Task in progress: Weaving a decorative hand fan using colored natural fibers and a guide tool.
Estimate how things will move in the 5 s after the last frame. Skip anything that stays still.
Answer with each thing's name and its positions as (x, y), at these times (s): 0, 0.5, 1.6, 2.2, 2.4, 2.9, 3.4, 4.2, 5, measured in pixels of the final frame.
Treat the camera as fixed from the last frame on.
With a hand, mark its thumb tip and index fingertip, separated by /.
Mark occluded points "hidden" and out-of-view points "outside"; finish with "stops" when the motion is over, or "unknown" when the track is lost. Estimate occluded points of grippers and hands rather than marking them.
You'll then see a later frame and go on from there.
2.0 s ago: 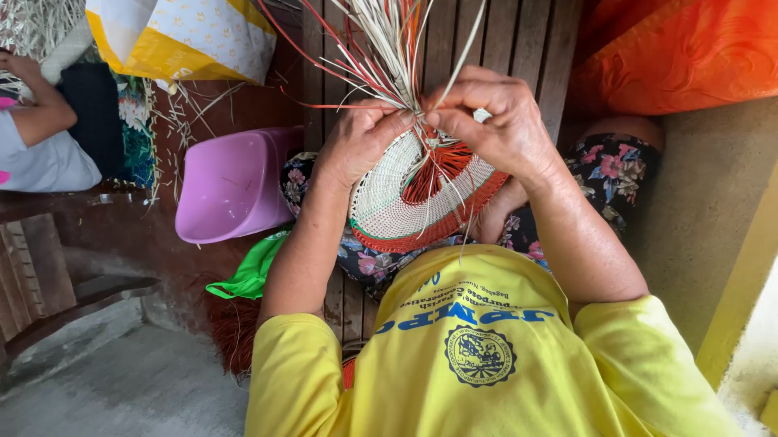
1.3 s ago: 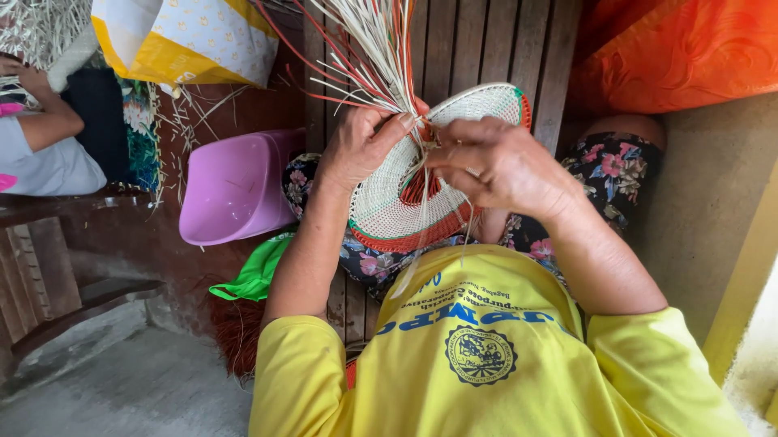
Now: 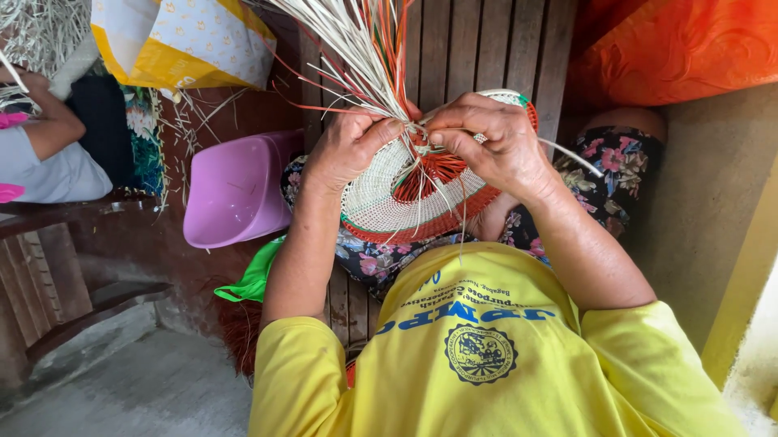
left hand: (404, 123)/(418, 113) (402, 120)/(415, 109) (417, 125)/(423, 123) (394, 137)/(394, 143) (417, 112)/(417, 139) (408, 127)/(410, 140) (419, 127)/(417, 126) (419, 125)/(426, 122) (420, 130)/(427, 115)
right hand: (429, 135)/(426, 129) (414, 164)/(415, 165) (425, 96)/(421, 96) (384, 118)/(399, 132) (430, 92)/(423, 93) (415, 94)/(412, 101) (406, 117)/(416, 106) (436, 108)/(430, 101) (432, 110)/(435, 112)

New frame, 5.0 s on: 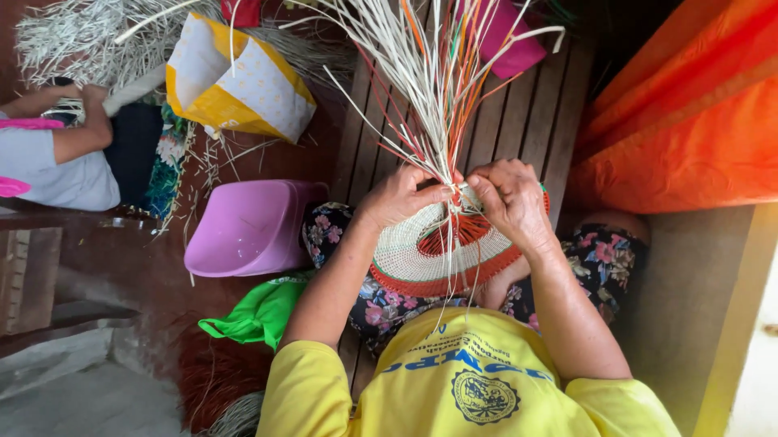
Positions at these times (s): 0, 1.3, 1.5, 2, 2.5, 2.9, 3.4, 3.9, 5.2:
woven fiber hand fan with loose strands: (452, 225) (449, 225) (450, 225) (452, 232) (463, 240) (465, 244) (468, 240) (469, 237) (477, 239)
left hand: (455, 193)/(461, 182) (451, 187)/(455, 181) (452, 187)/(455, 180) (450, 192)/(454, 191) (458, 199)/(462, 197) (457, 203)/(454, 202) (461, 200)/(462, 198) (456, 198)/(455, 201) (469, 196)/(467, 200)
right hand: (469, 177)/(469, 180) (463, 176)/(464, 180) (462, 177)/(463, 181) (467, 193)/(474, 191) (477, 196)/(475, 189) (452, 179)/(466, 182) (462, 192)/(465, 194) (472, 188)/(470, 188) (472, 217)/(472, 216)

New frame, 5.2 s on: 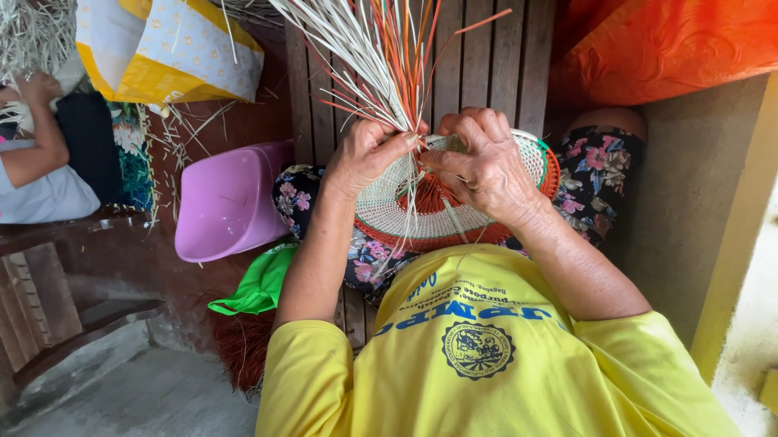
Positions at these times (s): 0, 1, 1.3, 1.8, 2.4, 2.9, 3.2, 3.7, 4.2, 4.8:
left hand: (421, 136)/(421, 142) (420, 144)/(431, 135) (423, 151)/(429, 148) (427, 150)/(428, 148) (425, 145)/(396, 165) (422, 144)/(395, 157) (428, 143)/(413, 151) (428, 141)/(426, 144) (429, 143)/(412, 154) (428, 141)/(421, 152)
right hand: (426, 163)/(427, 161) (491, 268)/(501, 262) (431, 144)/(438, 136) (425, 139)/(429, 137) (427, 118)/(438, 116) (411, 125)/(428, 122) (425, 126)/(433, 135) (435, 126)/(416, 118) (432, 131)/(434, 137) (430, 124)/(437, 134)

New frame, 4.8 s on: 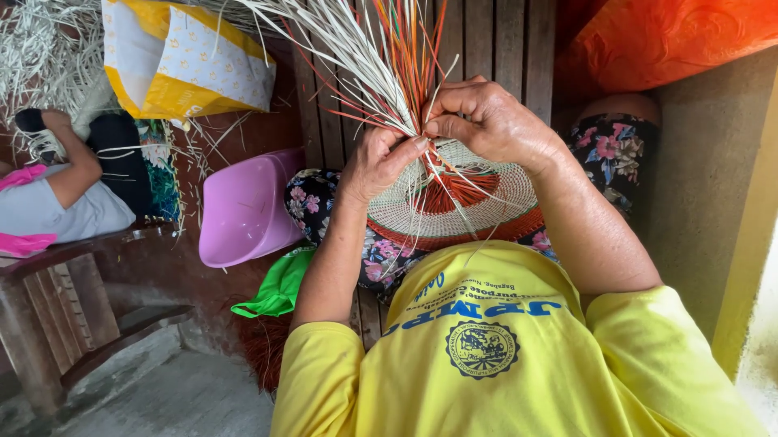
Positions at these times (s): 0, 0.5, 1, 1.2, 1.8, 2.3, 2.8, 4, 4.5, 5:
left hand: (424, 141)/(419, 153) (425, 141)/(419, 152) (423, 142)/(433, 139) (431, 140)/(421, 151) (424, 133)/(439, 136) (421, 136)/(399, 155) (419, 133)/(423, 144) (414, 151)/(415, 154) (419, 150)/(381, 167) (421, 146)/(407, 160)
right hand: (423, 125)/(431, 134) (426, 120)/(432, 130) (434, 108)/(431, 109) (412, 115)/(410, 114) (430, 97)/(426, 103) (417, 119)/(426, 118) (419, 132)/(413, 137) (422, 138)/(426, 142) (408, 135)/(415, 121) (413, 132)/(432, 134)

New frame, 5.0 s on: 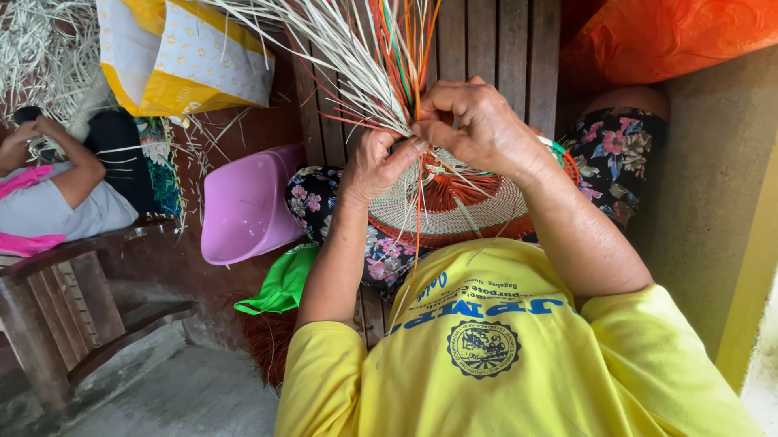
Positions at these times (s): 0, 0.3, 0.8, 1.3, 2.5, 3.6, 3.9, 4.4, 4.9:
woven fiber hand fan with loose strands: (449, 187) (447, 185) (452, 177) (443, 187) (460, 182) (466, 179) (467, 179) (465, 182) (452, 186)
left hand: (423, 143)/(409, 157) (404, 140)/(410, 148) (423, 121)/(417, 154) (415, 140)/(425, 141) (401, 134)/(411, 133) (407, 129)/(414, 134) (404, 129)/(416, 125) (407, 131)/(423, 127) (390, 135)/(414, 127)
right hand: (414, 129)/(435, 131) (433, 142)/(434, 151) (420, 209)/(434, 215) (439, 178)/(441, 162) (411, 114)/(432, 129) (419, 108)/(433, 124) (422, 121)/(428, 133) (410, 102)/(418, 117) (429, 31)/(434, 44)

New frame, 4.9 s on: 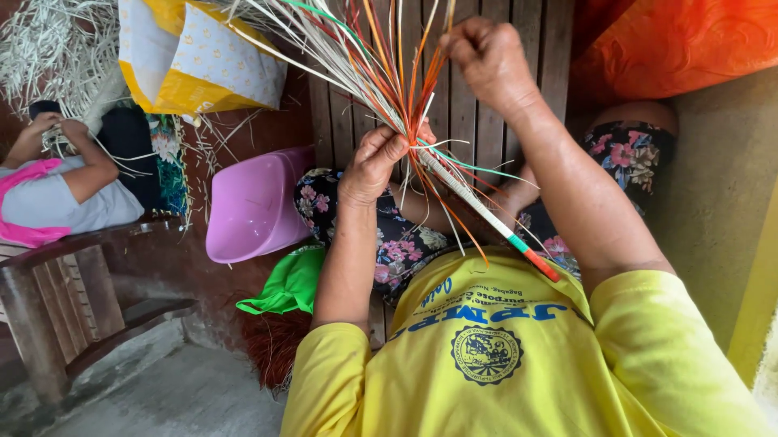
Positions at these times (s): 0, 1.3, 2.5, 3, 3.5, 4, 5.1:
woven fiber hand fan with loose strands: (461, 191) (471, 191) (471, 191) (475, 189) (471, 190) (447, 166) (466, 199)
left hand: (403, 137)/(426, 130) (411, 131)/(408, 146) (420, 147)/(428, 139) (418, 138)/(427, 132) (406, 129)/(417, 117) (404, 136)/(420, 130) (408, 145)/(414, 148)
right hand: (444, 39)/(449, 52) (420, 139)/(422, 133) (426, 122)/(421, 120) (419, 124)/(418, 120) (430, 173)/(435, 169) (425, 251)/(431, 253) (420, 152)/(418, 144)

